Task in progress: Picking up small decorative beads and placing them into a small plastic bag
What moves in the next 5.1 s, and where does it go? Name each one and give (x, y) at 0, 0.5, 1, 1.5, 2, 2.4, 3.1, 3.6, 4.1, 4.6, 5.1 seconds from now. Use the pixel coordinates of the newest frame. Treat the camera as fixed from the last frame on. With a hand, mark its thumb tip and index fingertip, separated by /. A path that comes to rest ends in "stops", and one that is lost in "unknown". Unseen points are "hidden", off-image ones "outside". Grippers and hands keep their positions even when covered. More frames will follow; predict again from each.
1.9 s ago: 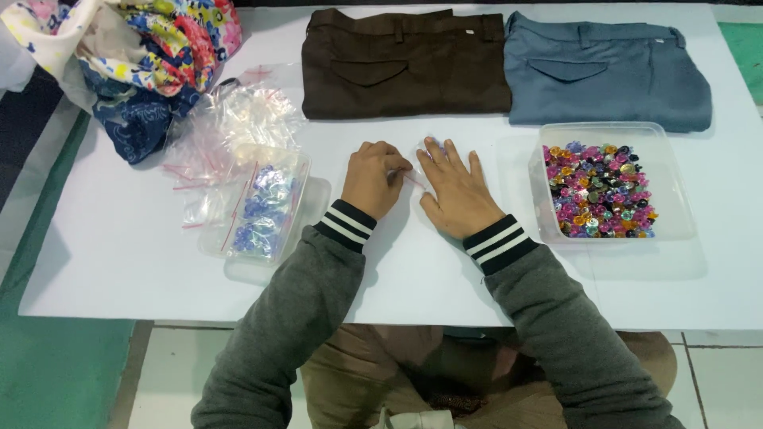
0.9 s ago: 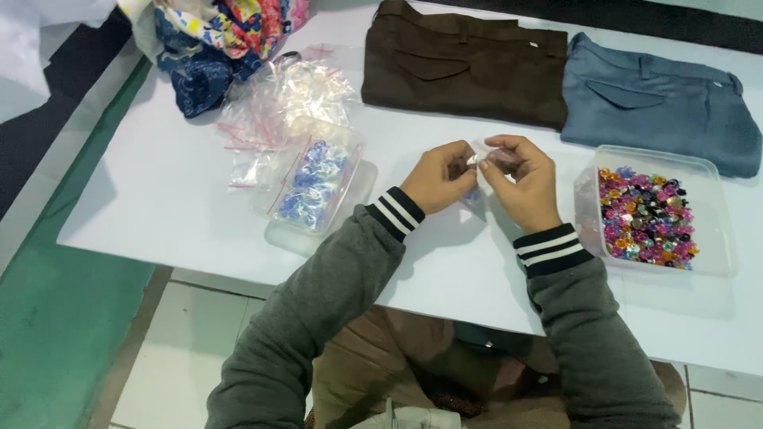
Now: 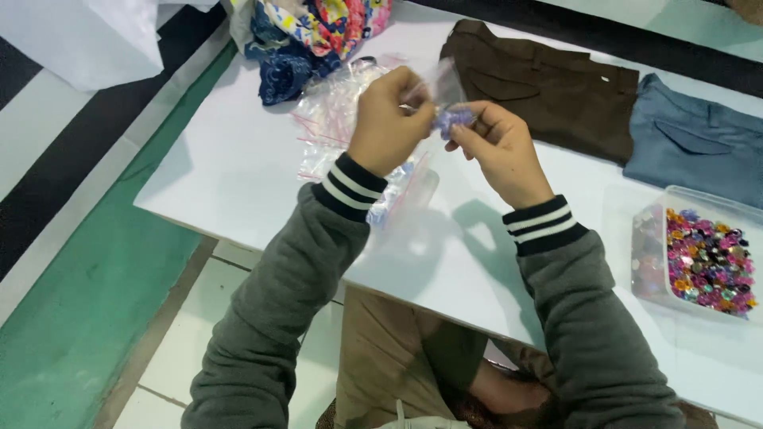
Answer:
small zip bag of purple beads: (442, 107) (402, 150) stops
left hand: (425, 107)/(416, 108) (381, 137)/(381, 142) (378, 138)/(373, 136) (389, 120)/(377, 125) (516, 188)/(530, 155) (707, 203)/(727, 200) (691, 224)/(724, 215) (686, 227)/(711, 217) (688, 227)/(702, 224) (697, 228)/(714, 215) (687, 237)/(684, 238)
right hand: (452, 130)/(449, 116) (428, 154)/(433, 156) (415, 154)/(422, 150) (435, 140)/(435, 130) (535, 208)/(536, 182) (760, 269)/(739, 251) (757, 243)/(746, 221) (726, 241)/(716, 223) (725, 231)/(720, 223) (727, 224)/(740, 196) (719, 242)/(711, 226)

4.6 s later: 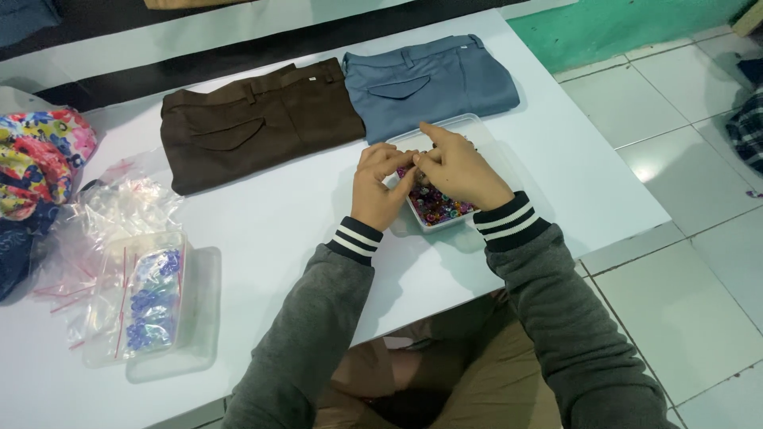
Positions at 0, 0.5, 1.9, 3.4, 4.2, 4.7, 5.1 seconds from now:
translucent purple bead: hidden hidden hidden hidden (427, 135) (422, 128) (310, 183)
left hand: (415, 168)/(416, 152) (413, 179)/(415, 179) (409, 177)/(414, 177) (416, 161)/(417, 163) (394, 129)/(400, 124) (321, 185)/(323, 177) (293, 195)/(296, 189)
right hand: (418, 158)/(421, 128) (449, 160)/(441, 151) (435, 149)/(428, 144) (438, 153)/(427, 136) (427, 138)/(423, 131) (420, 127)/(417, 121) (311, 182)/(303, 178)

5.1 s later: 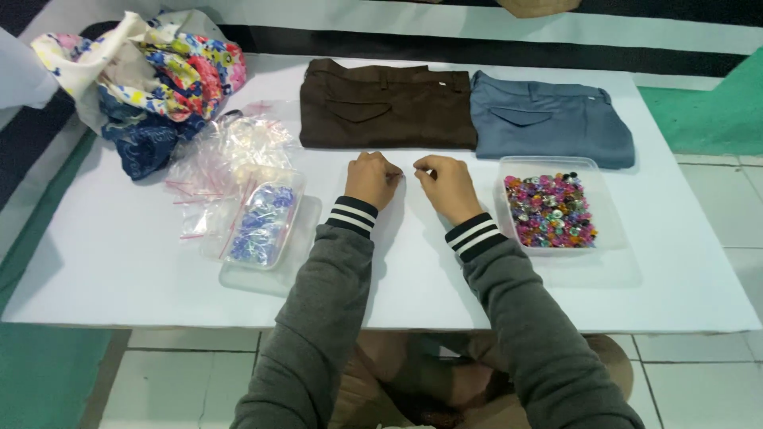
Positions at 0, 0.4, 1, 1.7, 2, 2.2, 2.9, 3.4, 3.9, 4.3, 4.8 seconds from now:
left hand: (393, 179)/(398, 174) (394, 178)/(398, 173) (397, 179)/(398, 173) (386, 174)/(390, 164) (389, 173)/(395, 160) (426, 174)/(431, 159) (556, 213)/(558, 213) (540, 195)/(543, 197) (529, 193)/(528, 198) (535, 189)/(536, 193) (557, 188)/(562, 190)
right hand: (420, 172)/(414, 165) (418, 171)/(412, 168) (414, 172)/(412, 169) (420, 171)/(413, 162) (417, 178)/(412, 165) (430, 184)/(427, 170) (611, 195)/(591, 186) (588, 200)/(585, 197) (572, 207)/(569, 200) (574, 208)/(564, 200) (576, 197)/(586, 160)

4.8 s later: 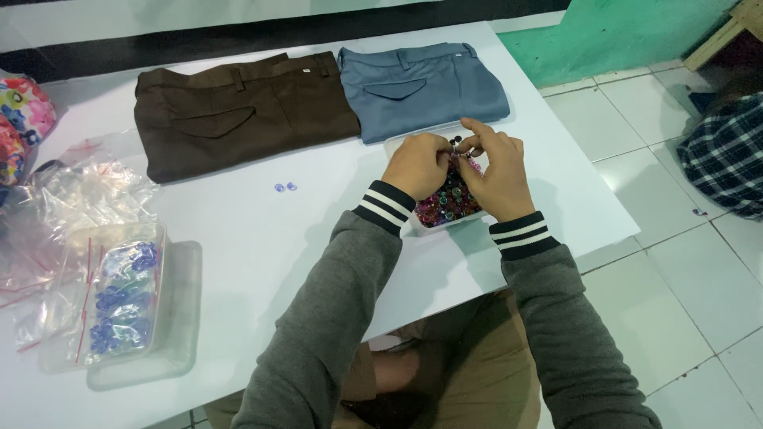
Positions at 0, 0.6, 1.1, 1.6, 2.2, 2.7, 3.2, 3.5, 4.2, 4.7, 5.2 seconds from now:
left hand: (444, 157)/(450, 157) (452, 150)/(456, 145) (433, 162)/(435, 162) (420, 154)/(428, 155) (446, 149)/(456, 142) (422, 148)/(423, 146) (426, 167)/(429, 169) (421, 175)/(423, 185) (410, 170)/(416, 170) stops
right hand: (462, 162)/(459, 124) (463, 158)/(461, 137) (473, 146)/(463, 141) (467, 175)/(453, 168) (460, 155)/(454, 144) (454, 172)/(437, 157) (455, 154)/(449, 149) (453, 156)/(447, 143) (463, 153)/(442, 122) (437, 177)/(430, 170) (461, 151)/(453, 144)

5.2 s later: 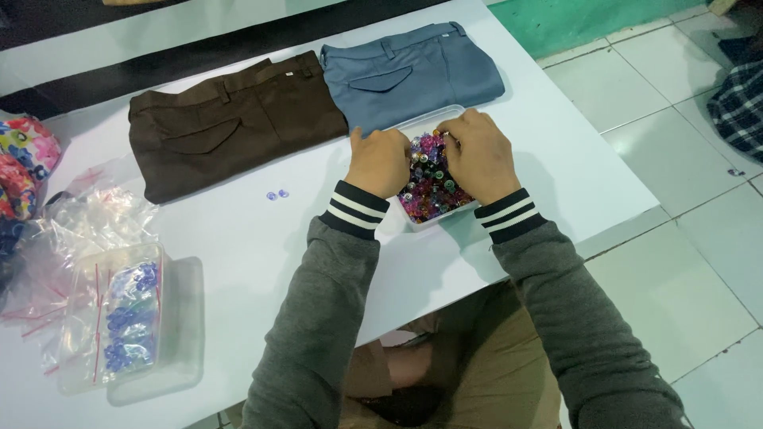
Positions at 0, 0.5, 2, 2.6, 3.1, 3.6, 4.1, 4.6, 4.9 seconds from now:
left hand: (399, 159)/(406, 161) (409, 160)/(414, 163) (272, 215)/(271, 211) (275, 216)/(275, 209) (263, 216)/(258, 198) (272, 214)/(266, 201) (287, 239)/(247, 207) (349, 263)/(326, 251) (455, 185)/(471, 176)
right hand: (450, 139)/(440, 133) (443, 146)/(437, 140) (291, 205)/(285, 200) (288, 208)/(284, 202) (288, 204)/(285, 193) (293, 204)/(287, 193) (312, 215)/(305, 193) (388, 292)/(379, 265) (405, 276)/(412, 264)

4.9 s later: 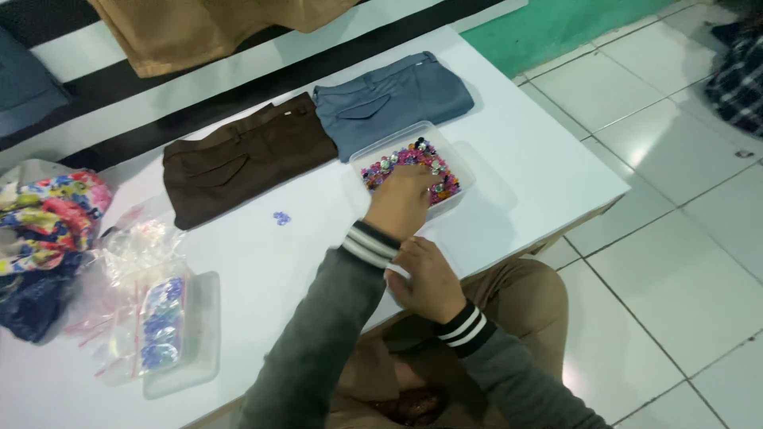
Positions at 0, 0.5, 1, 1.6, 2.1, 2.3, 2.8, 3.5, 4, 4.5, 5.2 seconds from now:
left hand: (425, 192)/(439, 183) (395, 190)/(401, 190) (367, 164)/(383, 155) (349, 172)/(360, 150) (355, 172)/(362, 152) (356, 171)/(362, 153) (391, 169)/(395, 162) (383, 166)/(391, 157) (383, 176)/(384, 175) (402, 172)/(408, 161) (381, 178)/(388, 180)
right hand: (387, 276)/(394, 266) (380, 273)/(381, 263) (378, 272)/(374, 264) (409, 178)/(401, 169) (412, 169)/(400, 152) (409, 162)/(399, 149) (404, 156)/(401, 150) (418, 156)/(411, 151) (419, 169)/(410, 163) (416, 159)/(412, 134) (404, 182)/(398, 169)

